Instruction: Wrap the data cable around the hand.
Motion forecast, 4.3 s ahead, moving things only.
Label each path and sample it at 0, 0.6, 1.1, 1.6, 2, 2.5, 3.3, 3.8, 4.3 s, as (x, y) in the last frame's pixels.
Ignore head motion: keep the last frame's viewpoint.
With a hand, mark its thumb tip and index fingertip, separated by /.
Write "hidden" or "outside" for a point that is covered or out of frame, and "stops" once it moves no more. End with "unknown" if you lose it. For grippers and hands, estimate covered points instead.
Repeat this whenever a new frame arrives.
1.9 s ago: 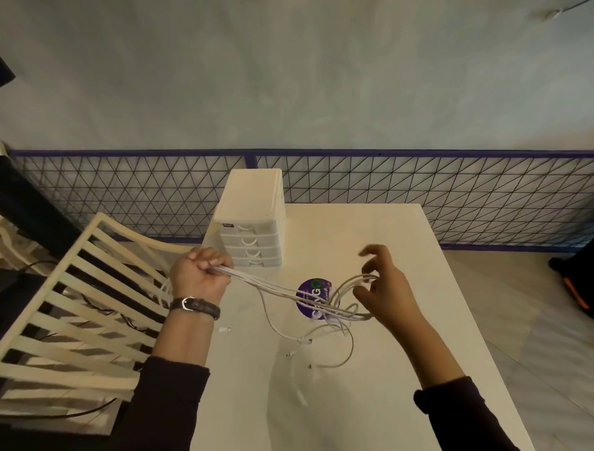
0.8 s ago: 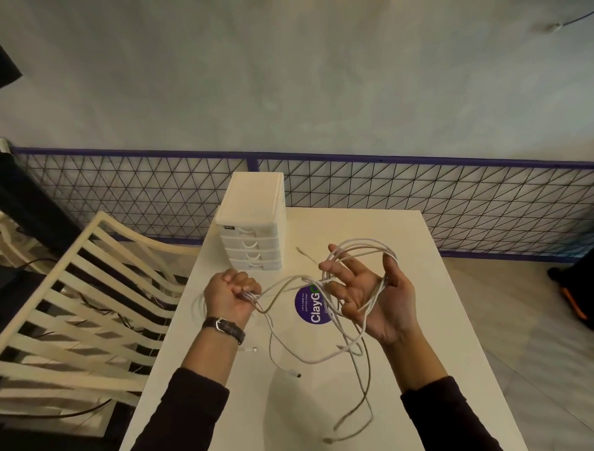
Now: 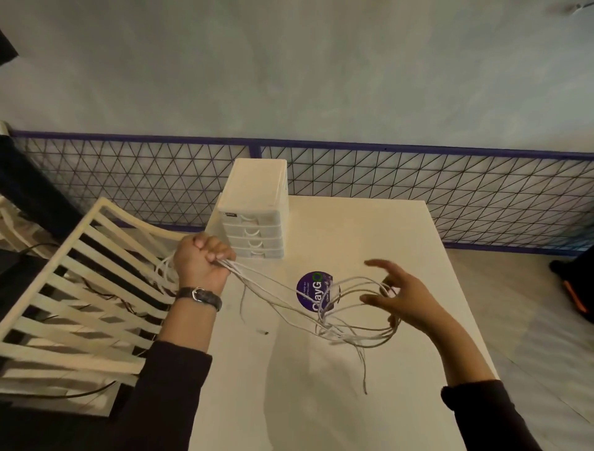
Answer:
bunch of white data cables: (302, 312) (286, 308) (279, 297) (302, 284) (280, 308) (289, 298) (293, 284) (280, 289) (268, 284)
left hand: (208, 238)/(202, 245) (239, 232)/(229, 242) (214, 236)/(212, 249) (182, 255)/(179, 260) (176, 243)/(170, 248) (239, 224)/(233, 231) (159, 260)/(157, 269) (123, 243)/(118, 255) (200, 214)/(195, 223)
right hand: (361, 294)/(364, 259) (331, 331)/(316, 319) (328, 303)/(321, 302) (417, 253)/(406, 260) (403, 312)/(393, 311) (299, 317)/(305, 312) (382, 256)/(393, 249) (392, 295)/(398, 267) (282, 315)/(281, 285)

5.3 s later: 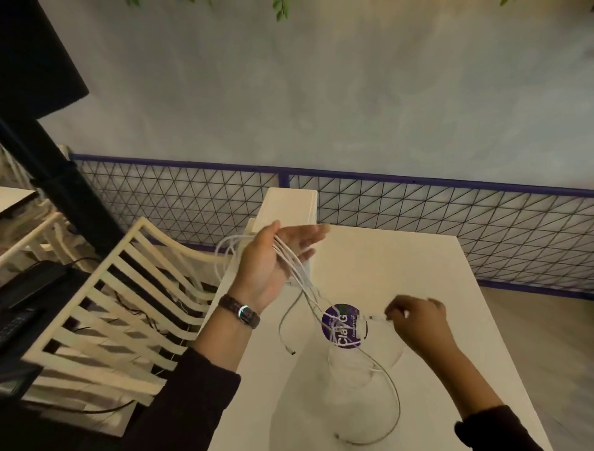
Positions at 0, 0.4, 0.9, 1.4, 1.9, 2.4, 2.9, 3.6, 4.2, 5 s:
bunch of white data cables: (316, 302) (327, 316) (321, 323) (318, 302) (320, 293) (326, 279) (326, 282) (319, 290) (326, 287) (331, 326)
left hand: (282, 220)/(319, 233) (320, 236)/(357, 242) (318, 255)/(306, 274) (286, 210)/(296, 251) (285, 190)/(273, 221) (265, 169)/(250, 190) (259, 194)/(248, 214) (265, 170)/(255, 196) (260, 172)/(253, 196) (306, 266)/(344, 291)
right hand: (395, 308)/(382, 314) (309, 260)/(305, 280) (302, 301)/(297, 309) (303, 293)/(295, 294) (312, 296)/(302, 299) (331, 300)/(324, 307) (331, 290)/(316, 289) (324, 296)/(315, 295) (330, 297)/(302, 299) (319, 292)/(313, 311)

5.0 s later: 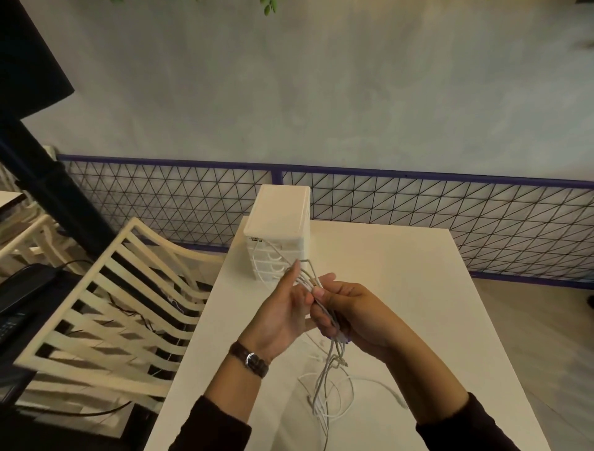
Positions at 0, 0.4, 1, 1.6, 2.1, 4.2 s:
bunch of white data cables: (325, 321) (314, 327) (307, 322) (330, 245) (339, 228) (314, 234)
left hand: (299, 261)/(338, 286) (307, 252)/(348, 280) (286, 225)/(293, 228) (296, 160)/(280, 162) (271, 132)/(263, 125) (220, 131)/(205, 131)
right hand: (312, 288)/(307, 306) (301, 299)/(290, 321) (302, 313)/(290, 323) (323, 248)/(319, 251) (339, 242)/(339, 248) (414, 342)/(414, 337)

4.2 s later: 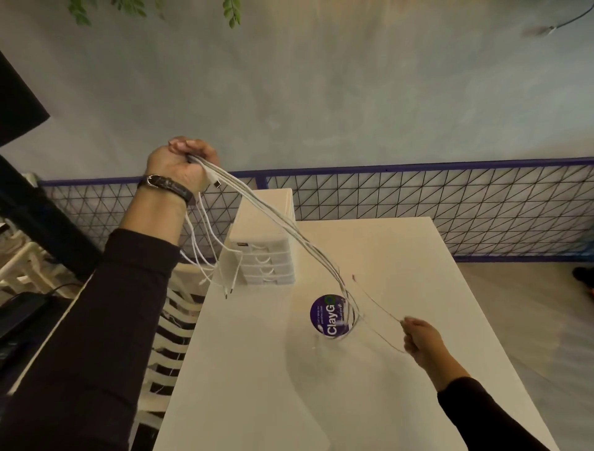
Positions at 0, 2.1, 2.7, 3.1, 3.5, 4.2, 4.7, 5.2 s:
bunch of white data cables: (292, 232) (281, 188) (292, 265) (295, 335) (324, 290) (322, 291) (319, 307) (309, 341)
right hand: (402, 326)/(402, 322) (352, 276)/(359, 274) (342, 322)/(336, 316) (319, 252)/(287, 279) (327, 237)/(322, 246) (331, 185)/(323, 200) (311, 196)/(310, 214) (291, 280)/(306, 294)

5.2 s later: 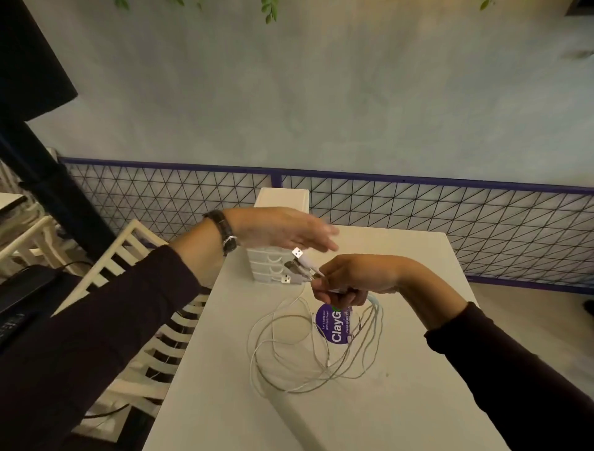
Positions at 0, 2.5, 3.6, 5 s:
bunch of white data cables: (325, 349) (315, 350) (331, 291) (323, 310)
left hand: (337, 233)/(343, 236) (335, 264)/(372, 255) (276, 188)/(305, 149) (343, 267)/(383, 280)
right hand: (312, 285)/(326, 300) (300, 286)/(292, 299) (336, 294)/(326, 315) (330, 268)/(326, 276)

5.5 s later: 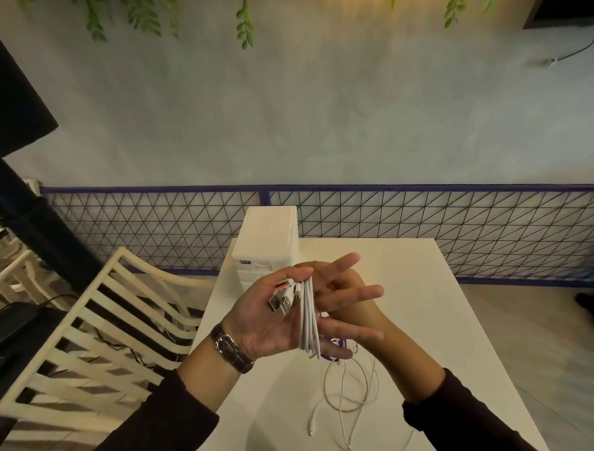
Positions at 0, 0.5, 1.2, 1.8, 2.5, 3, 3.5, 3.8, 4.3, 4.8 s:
bunch of white data cables: (304, 304) (298, 276) (288, 229) (297, 263) (297, 315) (299, 306) (292, 280) (288, 271) (296, 265) (309, 276)

